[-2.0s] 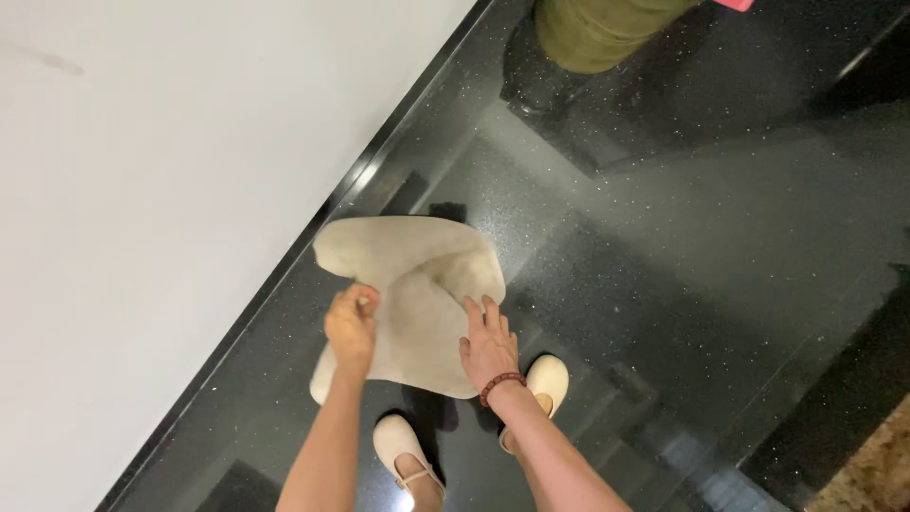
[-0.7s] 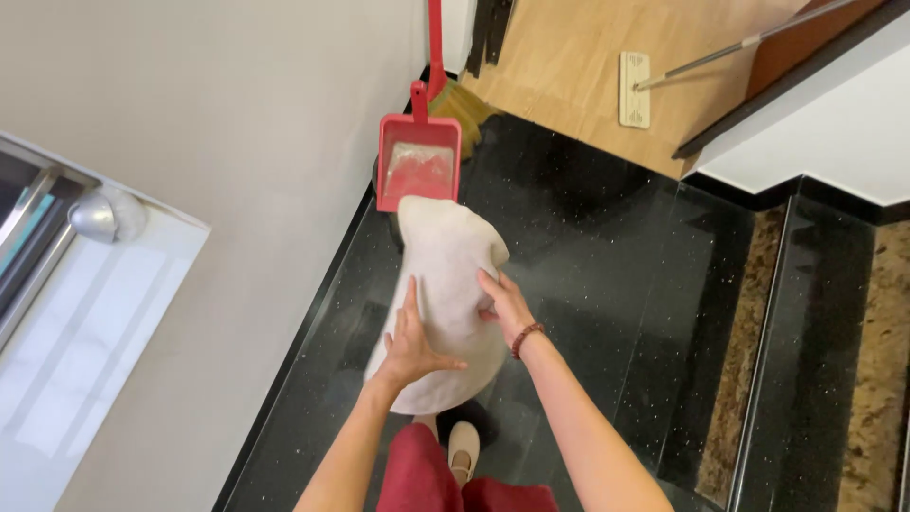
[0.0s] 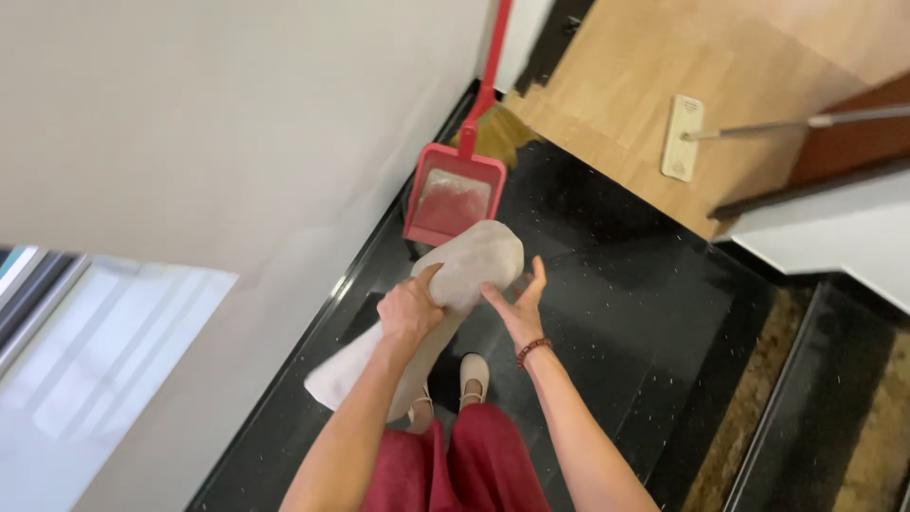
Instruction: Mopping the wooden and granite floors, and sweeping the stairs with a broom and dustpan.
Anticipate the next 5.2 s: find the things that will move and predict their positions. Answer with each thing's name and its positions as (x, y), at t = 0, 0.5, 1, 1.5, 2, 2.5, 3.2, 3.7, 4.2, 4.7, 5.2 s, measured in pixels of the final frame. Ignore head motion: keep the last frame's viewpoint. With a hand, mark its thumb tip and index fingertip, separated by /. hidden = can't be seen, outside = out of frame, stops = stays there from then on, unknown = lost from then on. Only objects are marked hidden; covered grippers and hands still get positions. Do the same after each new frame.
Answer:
beige cloth mat: (419, 313) (265, 411) (109, 397) (106, 396) (93, 428) (93, 428) hidden hidden hidden hidden hidden
red dustpan: (454, 196) (454, 196) (454, 196) (454, 196) (454, 196) (454, 196) (459, 219) (456, 222) (478, 226) (538, 255) (659, 288)
olive green trash bin: (428, 244) (428, 244) (428, 244) (428, 244) (428, 244) (438, 221) (451, 190) (449, 190) (474, 194) (555, 211) (652, 231)
left hand: (437, 310)/(439, 263) (227, 443)/(227, 384) outside (119, 416)/(46, 382) (343, 346)/(321, 300) (440, 247)/(418, 223) (418, 226)/(403, 203) (423, 216)/(406, 200) (447, 225)/(430, 208) (505, 241)/(493, 219) (630, 257)/(621, 227)
right hand: (484, 285)/(536, 258) (302, 362)/(327, 297) (98, 438)/(45, 388) (122, 422)/(55, 382) (368, 317)/(362, 283) (492, 201)/(512, 180) (488, 222)/(497, 217) (488, 233)/(494, 226) (508, 236)/(516, 225) (564, 271)/(575, 267) (685, 315)/(689, 314)

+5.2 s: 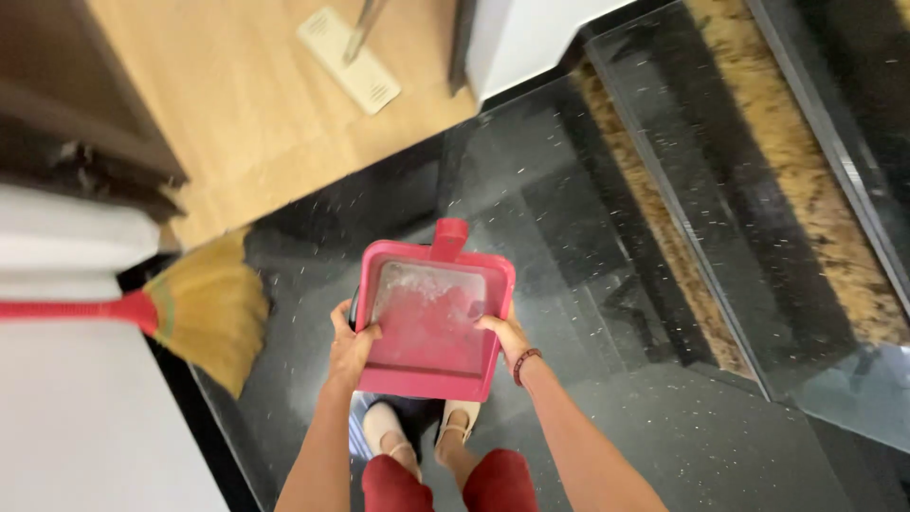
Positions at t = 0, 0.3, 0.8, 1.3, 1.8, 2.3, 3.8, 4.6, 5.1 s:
red dustpan: (434, 320) (517, 232) (686, 84) (726, 24) (704, 10) outside hidden outside outside
olive green trash bin: (376, 259) (436, 206) (603, 52) (647, 9) outside outside hidden (616, 26) (616, 26)
straw broom with red handle: (135, 309) (135, 309) (135, 309) (135, 309) (135, 309) (135, 309) (76, 311) (85, 307) (93, 54)
left hand: (379, 329)/(346, 301) (460, 233)/(427, 200) (629, 69)/(595, 41) (682, 16)/outside (667, 32)/(620, 19) (713, 4)/outside outside outside outside
right hand: (477, 323)/(489, 292) (567, 242)/(574, 221) (734, 94)/(730, 89) (778, 20)/(766, 23) outside outside outside outside outside

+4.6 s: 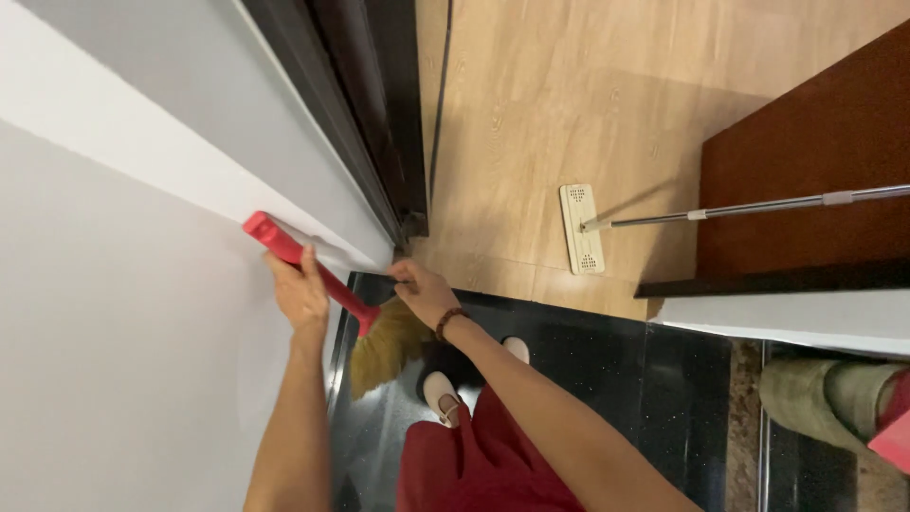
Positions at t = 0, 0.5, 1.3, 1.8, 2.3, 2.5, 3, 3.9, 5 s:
straw broom with red handle: (355, 310) (490, 202) (568, 35) outside outside outside outside (388, 42) (388, 42)
left hand: (309, 248)/(283, 251) (576, 151)/(544, 129) outside outside outside outside outside outside outside
right hand: (397, 287)/(391, 271) (511, 204)/(516, 182) outside outside outside outside outside outside (879, 162)/(882, 172)

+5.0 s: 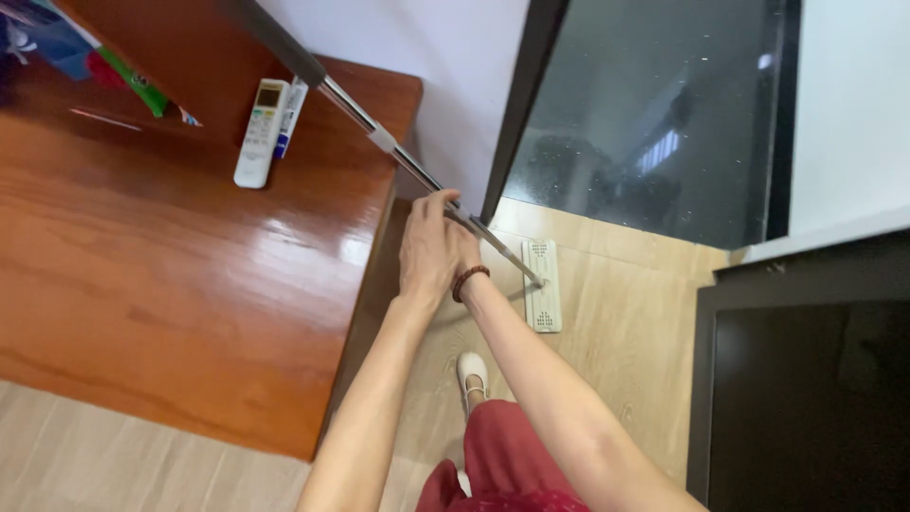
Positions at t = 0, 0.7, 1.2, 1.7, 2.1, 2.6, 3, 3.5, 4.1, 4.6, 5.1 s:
flat mop with metal handle: (540, 284) (549, 256) (559, 294) (654, 284) (672, 295) (746, 146) (779, 84) (755, 167) (792, 127) (856, 67) (876, 55)
left hand: (450, 226)/(451, 195) (451, 177)/(461, 148) (417, 295)/(407, 292) (550, 421)/(551, 377) (626, 475)/(617, 426) (717, 291)/(704, 260) (752, 218)/(738, 193) (705, 291)/(681, 261) (708, 193)/(688, 183) (781, 94)/(761, 92) (792, 45)/(777, 50)
right hand: (439, 225)/(429, 219) (414, 185)/(409, 165) (433, 274)/(427, 278) (548, 346)/(546, 353) (595, 379)/(598, 374) (673, 252)/(679, 249) (709, 196)/(715, 193) (658, 255)/(663, 253) (681, 188)/(683, 191) (734, 131)/(734, 138) (742, 117)/(746, 124)

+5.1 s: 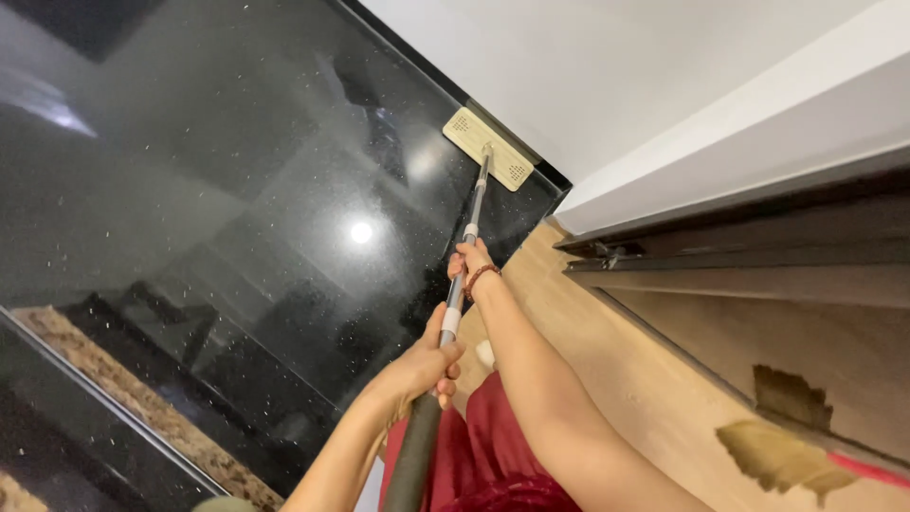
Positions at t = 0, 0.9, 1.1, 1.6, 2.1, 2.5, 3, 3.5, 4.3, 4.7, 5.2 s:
flat mop with metal handle: (488, 148) (435, 179) (409, 166) (401, 99) (378, 166) (371, 399) (375, 479) (182, 470) outside (350, 458) (276, 441)
left hand: (462, 350)/(442, 309) (343, 396)/(339, 353) (310, 389)/(309, 354) (390, 291)/(376, 270) (467, 356)/(436, 331) outside outside (395, 499)/(378, 488) (518, 498)/(495, 493) (600, 477)/(565, 469) (518, 472)/(490, 467)
right hand: (457, 246)/(466, 242) (390, 284)/(402, 286) (364, 282)/(374, 277) (399, 222)/(406, 222) (422, 264)/(428, 264) (468, 439)/(468, 433) (481, 480)/(481, 469) (315, 436)/(326, 428) (421, 467)/(419, 459) (477, 429)/(476, 421) (413, 420)/(409, 409)

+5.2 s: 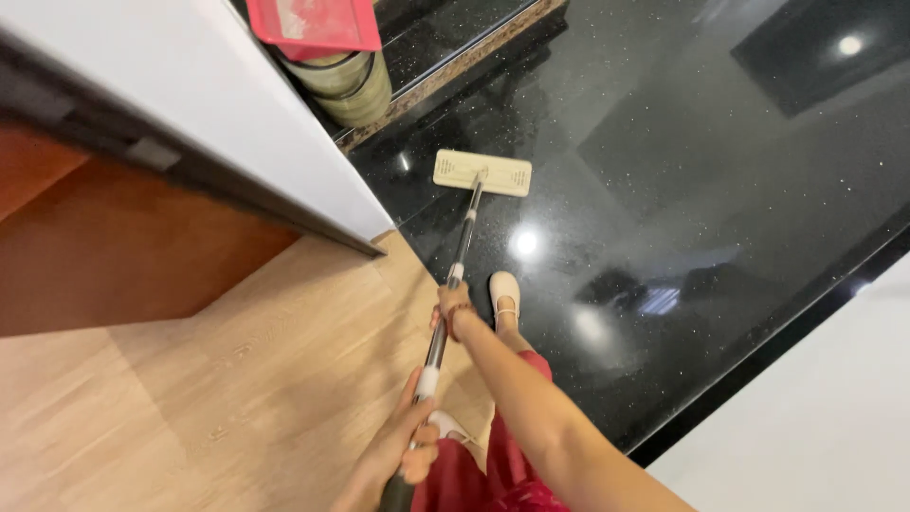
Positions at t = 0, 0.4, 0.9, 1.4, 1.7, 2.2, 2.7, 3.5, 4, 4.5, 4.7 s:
flat mop with metal handle: (482, 172) (513, 47) outside outside outside outside outside (565, 6) outside outside outside
left hand: (427, 403)/(422, 370) (464, 213)/(465, 192) (482, 144)/(484, 124) (436, 139)/(442, 135) (463, 97)/(470, 82) outside outside (620, 210)/(590, 194) (573, 91)/(538, 90) outside outside
right hand: (443, 289)/(449, 286) (481, 159)/(487, 165) (481, 120)/(482, 124) (455, 108)/(460, 108) (479, 82)/(486, 81) (661, 31)/(667, 33) (603, 31)/(608, 34) (533, 154)/(535, 153) (478, 62)/(483, 68) outside/(473, 1) outside

